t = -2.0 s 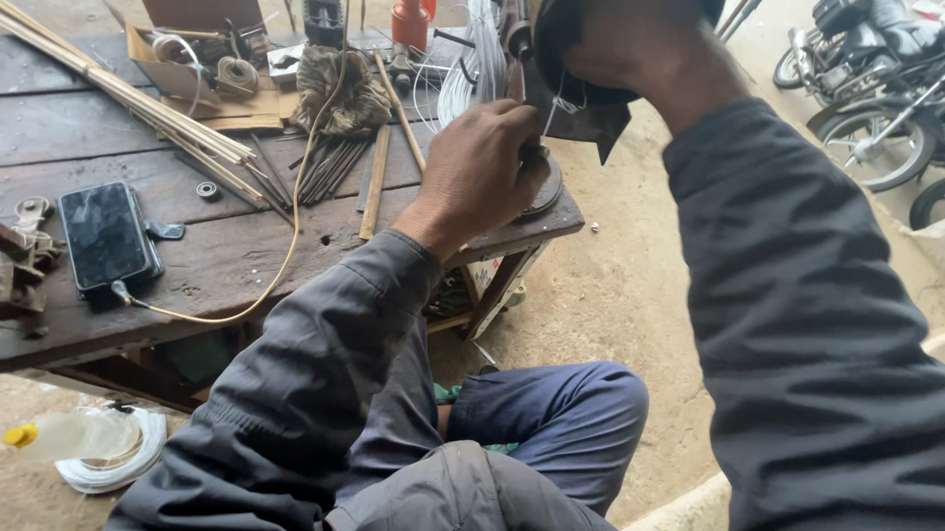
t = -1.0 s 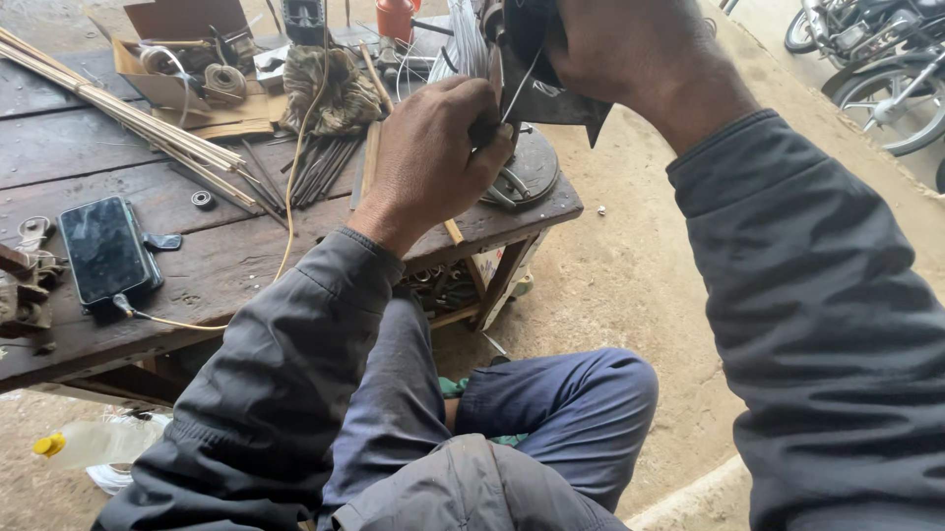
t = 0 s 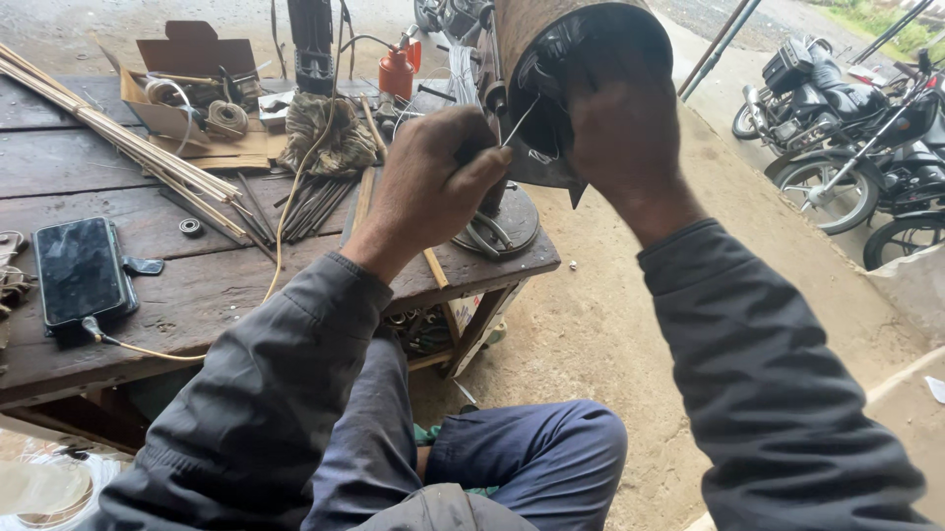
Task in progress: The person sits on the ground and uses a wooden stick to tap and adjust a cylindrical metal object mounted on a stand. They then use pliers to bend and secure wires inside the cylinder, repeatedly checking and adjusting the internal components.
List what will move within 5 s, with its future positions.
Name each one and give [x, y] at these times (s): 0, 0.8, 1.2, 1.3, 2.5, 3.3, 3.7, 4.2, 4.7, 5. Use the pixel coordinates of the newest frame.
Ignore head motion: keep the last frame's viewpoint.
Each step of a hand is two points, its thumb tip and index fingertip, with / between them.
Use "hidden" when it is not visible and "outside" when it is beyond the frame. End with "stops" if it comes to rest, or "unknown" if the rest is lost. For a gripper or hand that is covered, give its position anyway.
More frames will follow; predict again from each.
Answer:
rusty metal cylinder (motor stator): [573, 41] [568, 41] [579, 40] [576, 39] [606, 53] [599, 53] [595, 44] [593, 47] [608, 58] [601, 68]
short white tie wire: [518, 122] [496, 117] hidden hidden hidden hidden hidden hidden [514, 170] [353, 170]
left hand: [504, 148]/[483, 163] [465, 140]/[449, 147] [511, 140]/[516, 94] [527, 121]/[536, 81] [535, 101]/[535, 99] [550, 79]/[531, 64] [539, 90]/[538, 56] [550, 107]/[553, 82] [542, 123]/[532, 131] [377, 148]/[377, 153]
right hand: [569, 100]/[565, 60] [555, 109]/[581, 80] [591, 100]/[597, 101] [599, 100]/[600, 93] [585, 127]/[590, 101] [574, 100]/[581, 79] [596, 95]/[585, 63] [590, 84]/[593, 54] [571, 111]/[588, 70] [581, 131]/[603, 67]

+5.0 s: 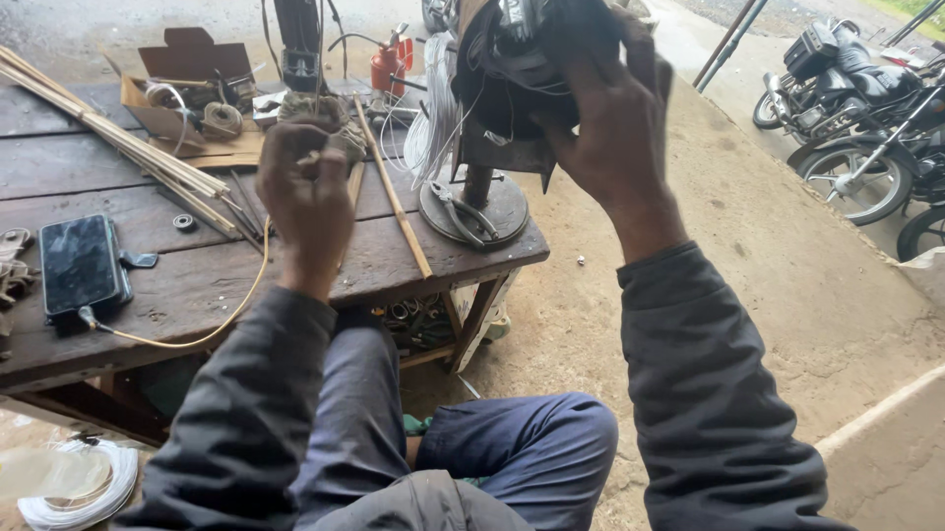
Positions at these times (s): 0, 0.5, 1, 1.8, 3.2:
rusty metal cylinder (motor stator): [532, 41] [516, 57] [516, 57] [499, 14] outside
short white tie wire: [313, 158] [398, 153] [488, 147] hidden hidden
left hand: [336, 135]/[337, 141] [316, 134]/[298, 123] [485, 181]/[489, 163] [567, 137]/[550, 90] [513, 122]/[506, 72]
right hand: [542, 113]/[555, 45] [513, 214]/[529, 198] [564, 171]/[572, 159] [573, 157]/[607, 111] [576, 70]/[577, 63]

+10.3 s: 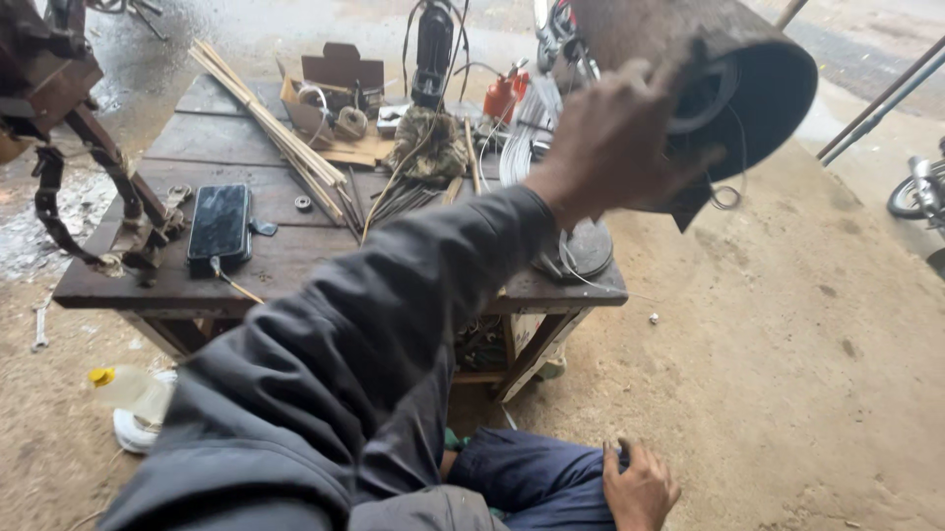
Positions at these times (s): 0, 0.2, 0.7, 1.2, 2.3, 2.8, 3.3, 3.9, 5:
rusty metal cylinder (motor stator): [694, 66] [683, 41] [646, 55] hidden hidden hidden hidden [629, 102] [638, 79]
left hand: [713, 147]/[693, 33] [775, 193]/[764, 64] [555, 14]/[546, 18] unknown
right hand: [606, 440]/[623, 434] [605, 436]/[622, 433] [610, 441]/[619, 442] [612, 441]/[621, 445] [612, 452]/[622, 462] [607, 452]/[612, 461] [616, 447]/[625, 456] [617, 440]/[627, 444] [663, 235]/[672, 213]

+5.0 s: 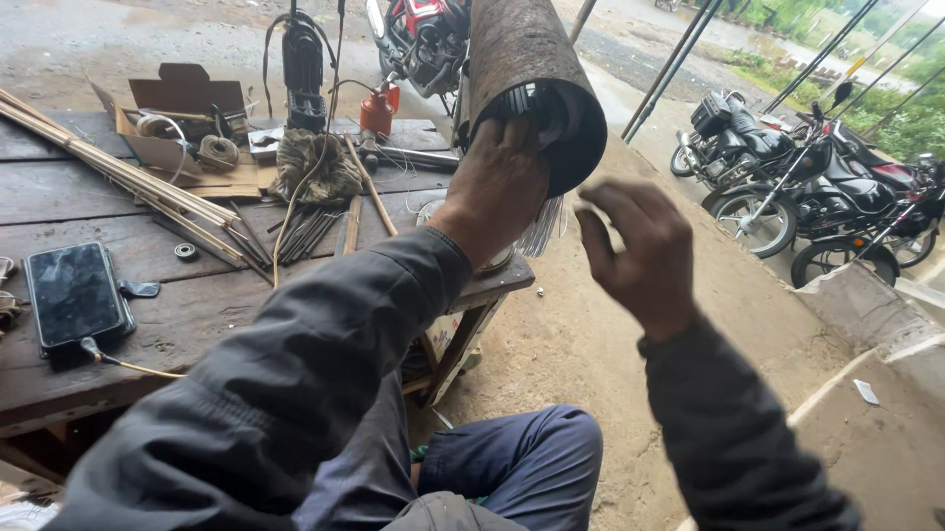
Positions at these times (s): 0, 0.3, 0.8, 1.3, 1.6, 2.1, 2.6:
left hand: [526, 191]/[521, 179] [482, 188]/[484, 170] [534, 175]/[537, 142] [539, 142]/[540, 116] [539, 131]/[549, 107] [533, 137]/[548, 119] [518, 145]/[542, 133]
right hand: [588, 214]/[592, 195] [543, 163]/[554, 167] [549, 313]/[553, 289] [499, 394]/[497, 372] [503, 347]/[501, 333] [549, 205]/[555, 195] [546, 188]/[563, 186]

